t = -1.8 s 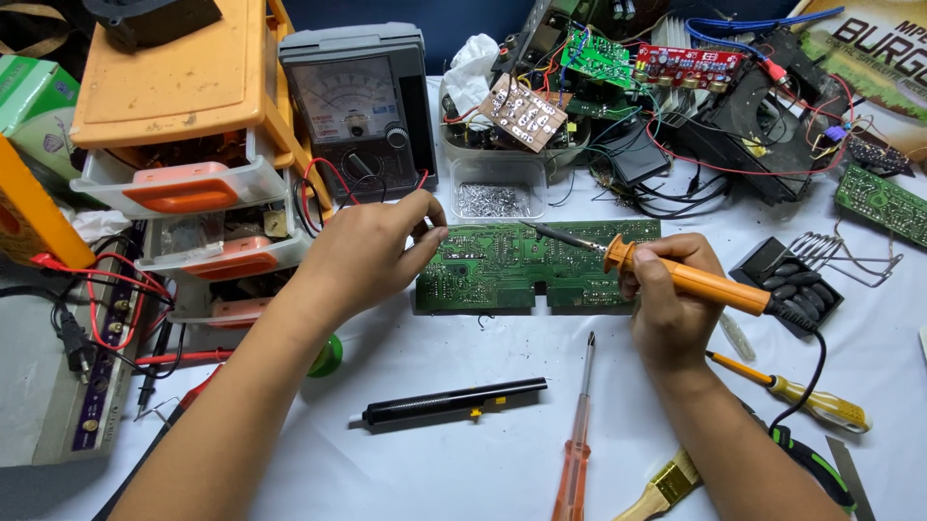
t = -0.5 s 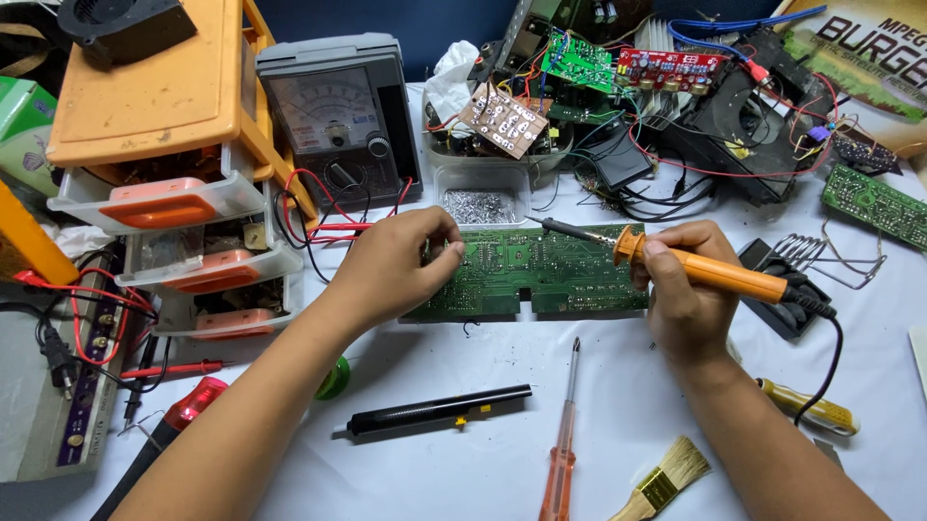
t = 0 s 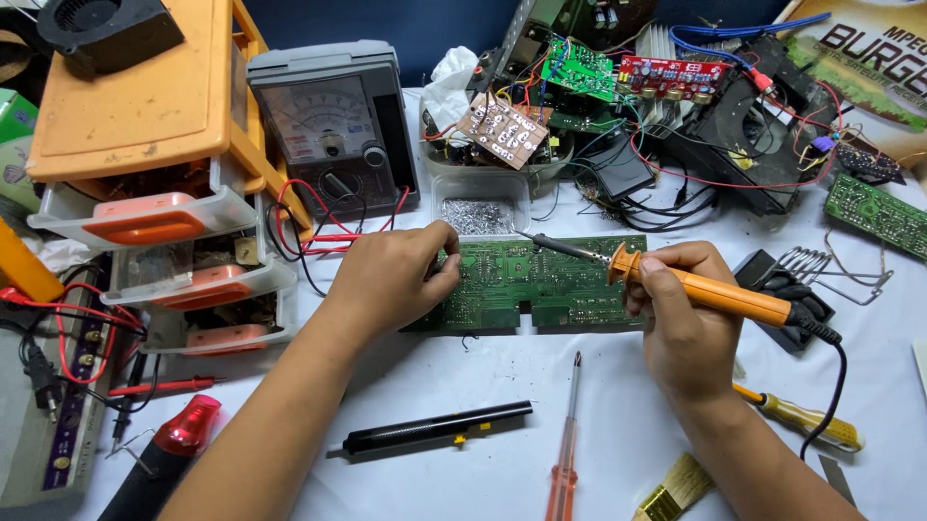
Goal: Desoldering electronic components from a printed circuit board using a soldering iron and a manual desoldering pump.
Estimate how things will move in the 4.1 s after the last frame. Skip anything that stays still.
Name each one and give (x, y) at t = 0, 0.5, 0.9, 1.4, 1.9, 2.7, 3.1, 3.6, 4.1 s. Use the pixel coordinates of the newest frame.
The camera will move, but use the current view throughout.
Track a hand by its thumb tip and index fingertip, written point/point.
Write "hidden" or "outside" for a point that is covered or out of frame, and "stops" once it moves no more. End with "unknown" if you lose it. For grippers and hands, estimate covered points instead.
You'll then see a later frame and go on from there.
orange-handled soldering iron: (687, 285) (647, 304) (638, 308) (631, 313) (622, 313) stops
left hand: (452, 259)/(447, 254) (444, 261)/(441, 252) (447, 255)/(440, 249) (446, 258)/(438, 256) (444, 260)/(432, 257) (439, 257)/(434, 254) (441, 259)/(436, 254) (439, 253)/(434, 252) (434, 247)/(433, 238)
right hand: (650, 259)/(643, 260) (617, 281)/(613, 282) (612, 286)/(609, 286) (607, 296)/(601, 294) (601, 294)/(596, 291) stops

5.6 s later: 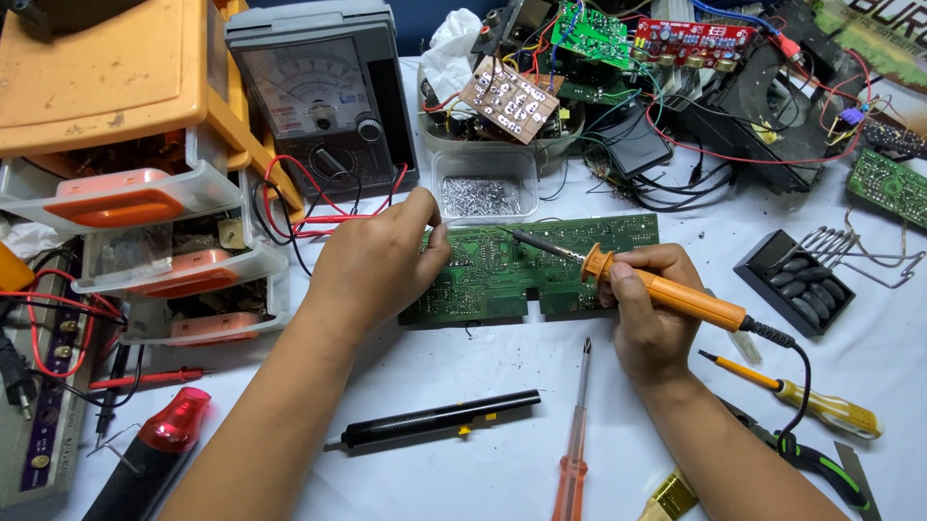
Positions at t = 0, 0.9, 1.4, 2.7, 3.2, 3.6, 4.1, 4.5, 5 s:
thin solder wire: (463, 226) (473, 238) stops
left hand: (437, 229)/(430, 224) (447, 241)/(441, 240) stops

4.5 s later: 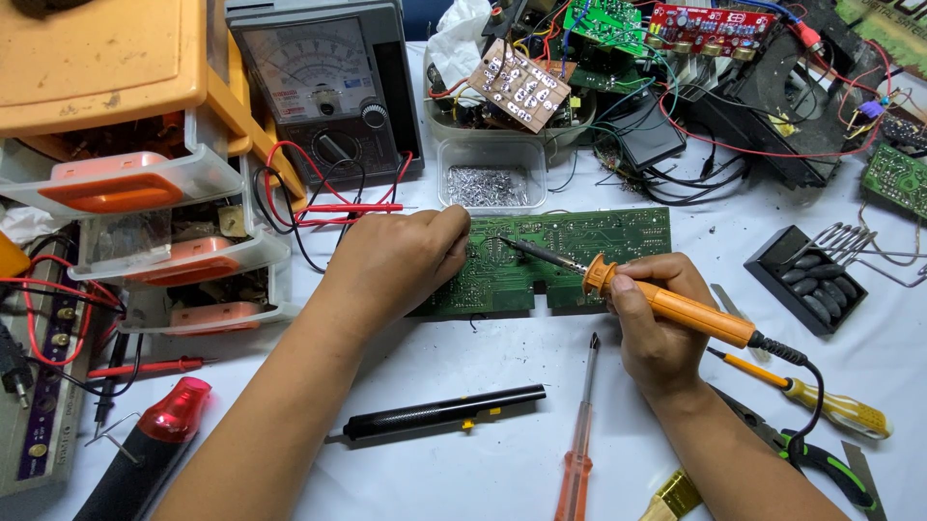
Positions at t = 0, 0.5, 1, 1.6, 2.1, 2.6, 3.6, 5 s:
orange-handled soldering iron: (653, 297) (654, 297) (654, 297) (656, 299) (654, 297) (673, 292) (695, 286) (684, 290)
thin solder wire: (482, 234) (484, 233) (480, 232) (479, 233) (479, 232) (479, 223) (504, 213) (506, 221)
left hand: (457, 233)/(451, 233) (457, 232)/(453, 232) (454, 227)/(445, 229) (453, 225)/(444, 228) (453, 225)/(445, 227) (455, 228)/(449, 223) (475, 220)/(469, 213) (480, 223)/(471, 222)
right hand: (628, 274)/(624, 271) (626, 274)/(621, 273) (628, 275)/(623, 274) (629, 276)/(627, 273) (629, 276)/(624, 275) (646, 272)/(641, 272) (666, 258)/(658, 261) (654, 265)/(650, 270)

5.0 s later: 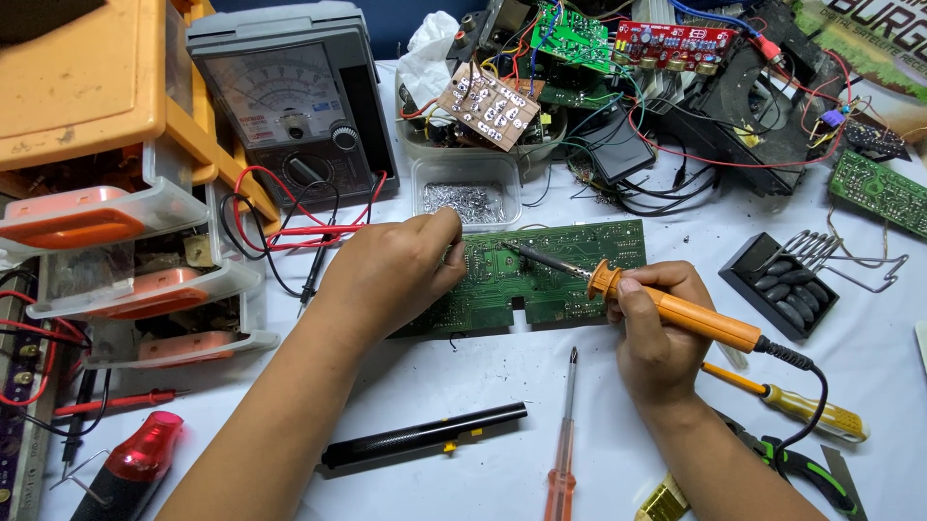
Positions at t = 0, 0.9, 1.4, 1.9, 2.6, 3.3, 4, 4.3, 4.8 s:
orange-handled soldering iron: (659, 302) (657, 302) (656, 302) (659, 303) (662, 304) (663, 305) (661, 306) (655, 312) (645, 327)
right hand: (629, 279)/(626, 284) (627, 280)/(624, 282) (626, 284)/(625, 284) (627, 283)/(624, 285) (628, 281)/(626, 282) (629, 283)/(626, 285) (627, 285)/(625, 287) (626, 290)/(622, 290) (617, 299)/(621, 298)

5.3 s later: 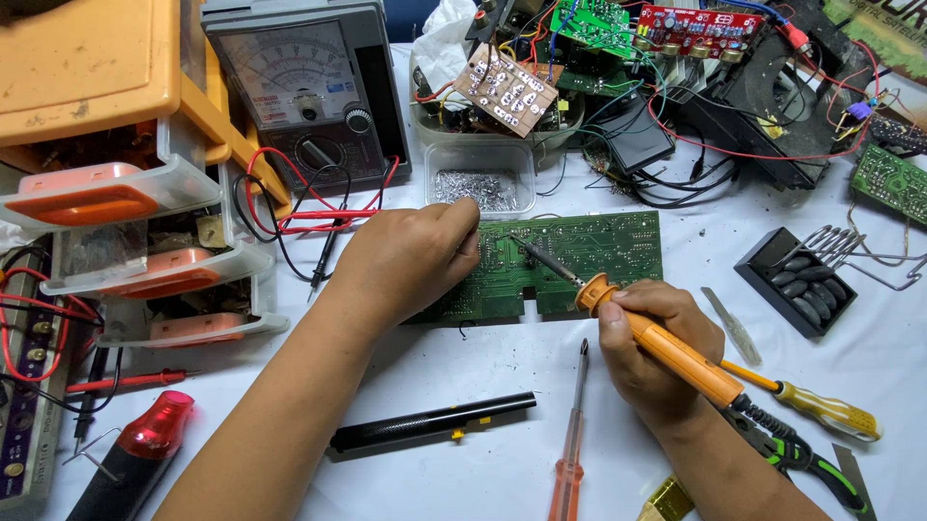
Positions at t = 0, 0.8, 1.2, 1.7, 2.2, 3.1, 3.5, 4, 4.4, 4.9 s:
orange-handled soldering iron: (646, 333) (630, 349) (627, 352) (627, 351) (627, 352) (635, 347) (647, 338) (648, 337) (656, 332) (654, 329)
right hand: (612, 303)/(624, 300) (588, 312)/(601, 318) (584, 317)/(593, 320) (586, 317)/(596, 319) (584, 317)/(593, 319) (594, 314)/(608, 316) (609, 307)/(620, 305) (611, 306)/(622, 304) (622, 303)/(633, 298) (623, 301)/(631, 294)

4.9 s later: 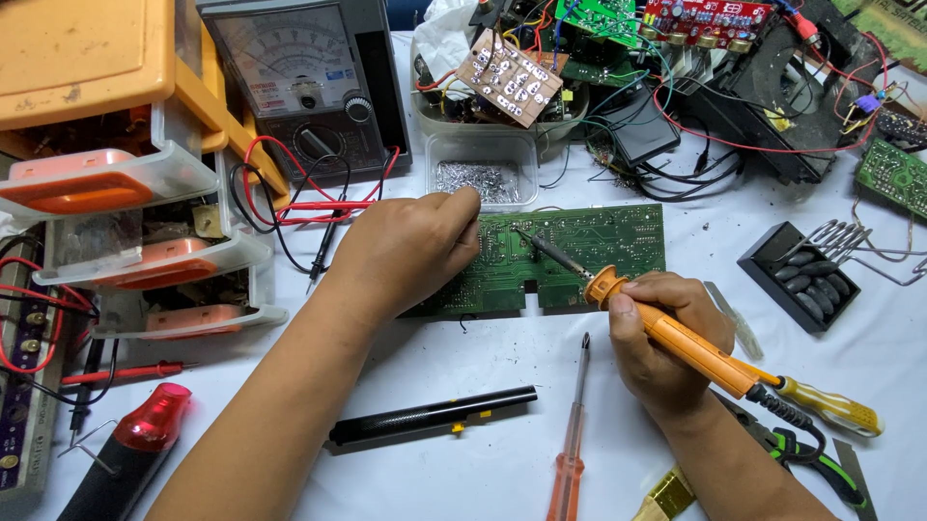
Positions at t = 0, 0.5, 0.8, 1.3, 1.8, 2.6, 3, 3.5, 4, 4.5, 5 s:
orange-handled soldering iron: (658, 324) (660, 319) (658, 315) (683, 300) (698, 293) (689, 293) stops
thin solder wire: (492, 223) (493, 222) (491, 220) (492, 213) (499, 213) (502, 218) (506, 218) (509, 218) (511, 218) (510, 218) (501, 213)
right hand: (627, 296)/(635, 289) (631, 289)/(637, 288) (631, 285)/(636, 284) (655, 273)/(652, 276) (667, 266)/(661, 268) (655, 265)/(651, 268) stops

